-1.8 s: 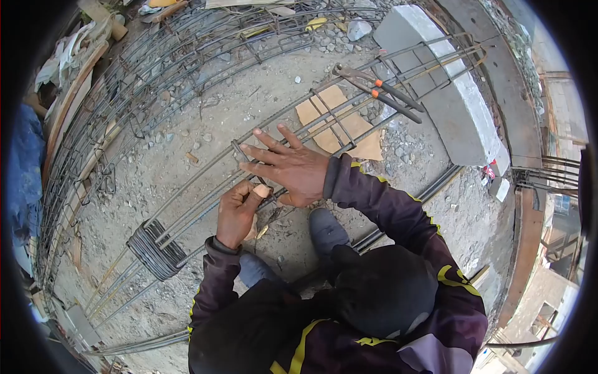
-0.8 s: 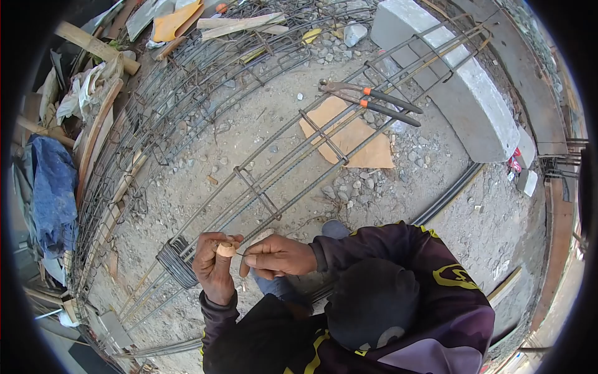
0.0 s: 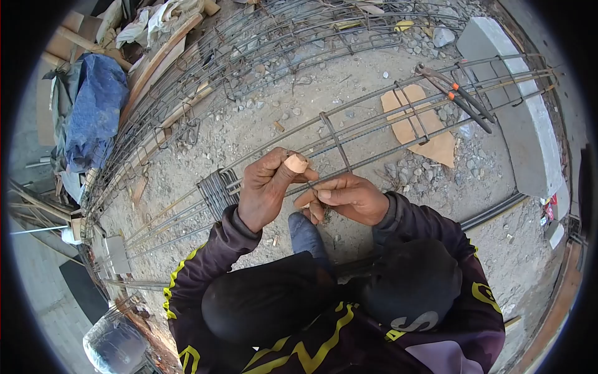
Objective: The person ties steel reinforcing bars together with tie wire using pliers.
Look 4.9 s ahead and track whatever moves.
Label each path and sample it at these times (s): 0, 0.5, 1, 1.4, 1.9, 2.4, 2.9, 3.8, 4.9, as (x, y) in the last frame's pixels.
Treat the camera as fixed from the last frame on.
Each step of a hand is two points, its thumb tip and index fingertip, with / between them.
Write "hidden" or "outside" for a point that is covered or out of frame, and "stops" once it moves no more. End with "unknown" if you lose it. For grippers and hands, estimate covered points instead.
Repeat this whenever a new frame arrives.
bundle of thin tie wire: (320, 208) (327, 209) (357, 209) (354, 200) (355, 197) (354, 196) (359, 201) (360, 189) (362, 158)
tan adhesive bandage: (296, 164) (293, 174) (346, 191) (354, 180) (355, 175) (355, 176) (354, 175) (356, 178) hidden
left hand: (295, 158)/(308, 164) (299, 177)/(308, 172) (345, 191)/(330, 165) (353, 179)/(336, 166) (355, 174)/(337, 162) (354, 175)/(338, 165) (352, 175)/(343, 170) (347, 181)/(344, 175) (350, 176)/(341, 175)
right hand: (322, 194)/(299, 201) (318, 200)/(304, 210) (355, 199)/(349, 202) (354, 186)/(348, 183) (353, 183)/(347, 182) (353, 182)/(346, 181) (356, 190)/(353, 187) (362, 189)/(353, 172) (373, 163)/(367, 145)

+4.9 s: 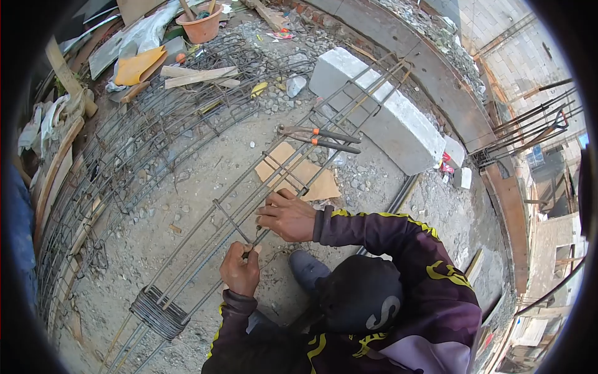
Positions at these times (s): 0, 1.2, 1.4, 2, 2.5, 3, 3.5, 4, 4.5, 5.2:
bundle of thin tie wire: (259, 231) (260, 228) (269, 243) (264, 247) (285, 261) (301, 264) (304, 264) (271, 256) (268, 259) (280, 252)
tan adhesive bandage: hidden (258, 249) (258, 248) (258, 248) (259, 250) (261, 256) (265, 256) (265, 218) (219, 213) (238, 264)
left hand: (255, 250)/(248, 253) (256, 248)/(249, 250) (258, 248)/(249, 250) (256, 249)/(247, 252) (255, 251)/(249, 249) (257, 260)/(247, 252) (262, 260)/(247, 250) (260, 227)/(264, 217) (218, 211)/(212, 197) (243, 262)/(218, 236)
right hand: (270, 230)/(258, 218) (273, 233)/(261, 229) (274, 238)/(266, 235) (265, 239)/(248, 240) (274, 250)/(265, 255) (271, 255)/(272, 261) (275, 257)/(274, 260) (277, 259)/(272, 261) (275, 260)/(270, 260) (261, 265)/(252, 243)

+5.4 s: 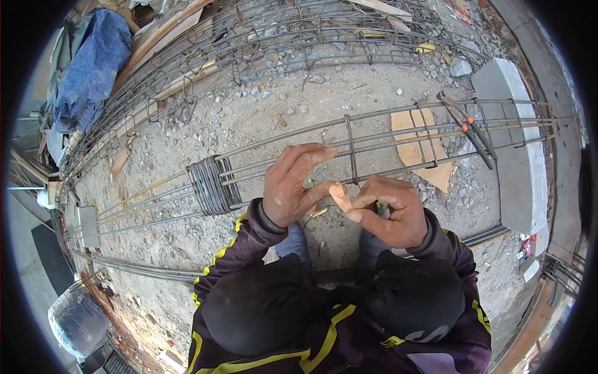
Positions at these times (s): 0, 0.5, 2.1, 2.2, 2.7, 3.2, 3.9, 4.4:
bundle of thin tie wire: (374, 203) (374, 203) (374, 203) (374, 203) (374, 203) (374, 203) (358, 198) (363, 199)
tan adhesive bandage: (341, 196) (316, 168) (380, 62) (372, 83) (533, 263) (502, 178) hidden hidden
left hand: (340, 187)/(331, 151) (306, 172)/(326, 152) (297, 208)/(276, 139) (297, 207)/(270, 139) (297, 188)/(298, 175) (323, 187)/(324, 178) (352, 176)/(349, 183) (355, 177)/(354, 178)
right hand: (352, 215)/(352, 203) (333, 157)/(330, 168) (376, 71)/(364, 78) (367, 97)/(362, 105) (543, 273)/(554, 266) (501, 220)/(503, 214) (360, 204)/(362, 193) (360, 206)/(362, 204)

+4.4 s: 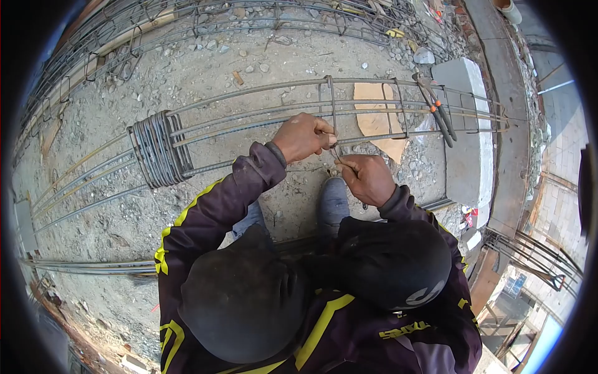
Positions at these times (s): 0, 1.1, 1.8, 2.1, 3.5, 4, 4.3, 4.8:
pliers with black and orange handles: (436, 107) (436, 107) (436, 107) (436, 107) (380, 140) (380, 141) (387, 157) (364, 187)
bundle of thin tie wire: (338, 163) (343, 172) (339, 159) (364, 164) (353, 163) (353, 163) (344, 141) (362, 153)
left hand: (333, 140)/(329, 141) (332, 141)/(327, 141) (332, 142)/(327, 143) (333, 140)/(328, 142) (335, 126)/(324, 146) (336, 125)/(323, 140) (336, 125)/(321, 139) (337, 130)/(319, 141)
right hand: (342, 169)/(342, 167) (350, 147)/(350, 145) (346, 156)/(348, 155) (354, 160)/(347, 160) (426, 148)/(380, 118) (421, 136)/(402, 115) (409, 174)/(417, 168) (366, 213)/(369, 211)

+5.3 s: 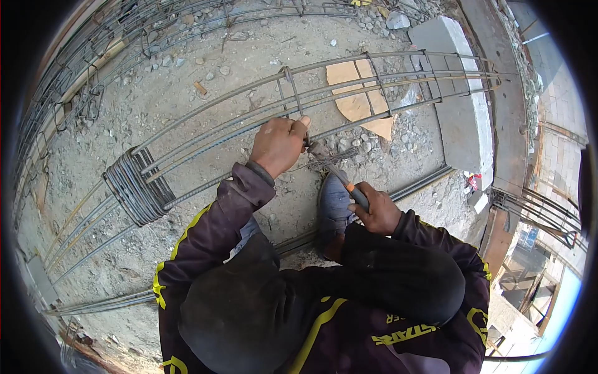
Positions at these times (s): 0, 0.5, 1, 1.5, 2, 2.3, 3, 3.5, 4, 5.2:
pliers with black and orange handles: (348, 184) (346, 185) (348, 186) (344, 189) (343, 192) (352, 224) (379, 166) (372, 89) (332, 173) (339, 184)
bundle of thin tie wire: (335, 158) (333, 155) (317, 170) (317, 170) hidden hidden hidden hidden (306, 173) (296, 175)
left hand: (306, 120)/(298, 144) (305, 118)/(302, 143) (310, 127)/(296, 134) (309, 125)/(299, 136) (364, 140)/(346, 128) (372, 212)/(371, 169) (368, 161)/(368, 145) (367, 124)/(353, 109) (365, 218)/(378, 195) (361, 236)/(389, 217)
right hand: (351, 210)/(355, 192) (350, 210)/(354, 194) (368, 239)/(370, 210) (356, 231)/(375, 207) (347, 244)/(375, 206) (350, 242)/(360, 212) (393, 174)/(403, 155) (388, 80)/(384, 64) (367, 230)/(372, 235) (362, 245)/(361, 237)

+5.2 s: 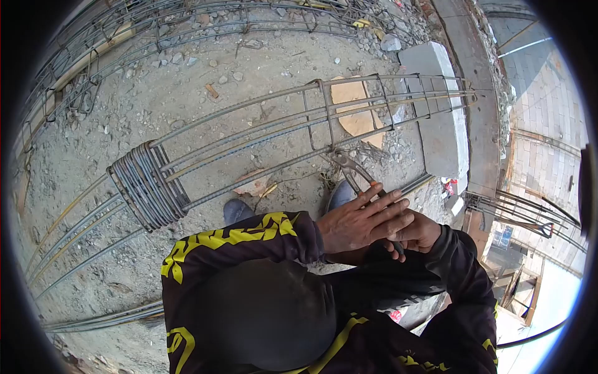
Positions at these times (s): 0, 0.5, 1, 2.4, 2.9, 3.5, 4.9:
pliers with black and orange handles: (364, 185) (372, 219) (393, 196) (373, 96) stops
bundle of thin tie wire: (329, 178) (333, 192) (336, 206) (319, 178) (322, 191) (342, 175) (348, 155)
rectangular steel stirrup: (322, 115) (322, 115) (322, 115) (314, 123) (315, 122) (344, 113) (344, 113)
left hand: (385, 227)/(411, 208) (361, 222)/(382, 186) (340, 174)/(352, 166) (326, 83)/(310, 83) (318, 79)/(308, 83) (350, 95)/(339, 75) (362, 141)/(351, 140)
right hand: (387, 235)/(381, 230) (388, 227)/(384, 234) (436, 229)/(406, 206) (346, 170)/(333, 171) (325, 159)/(319, 158) (360, 174)/(353, 172) (363, 150)/(349, 155)

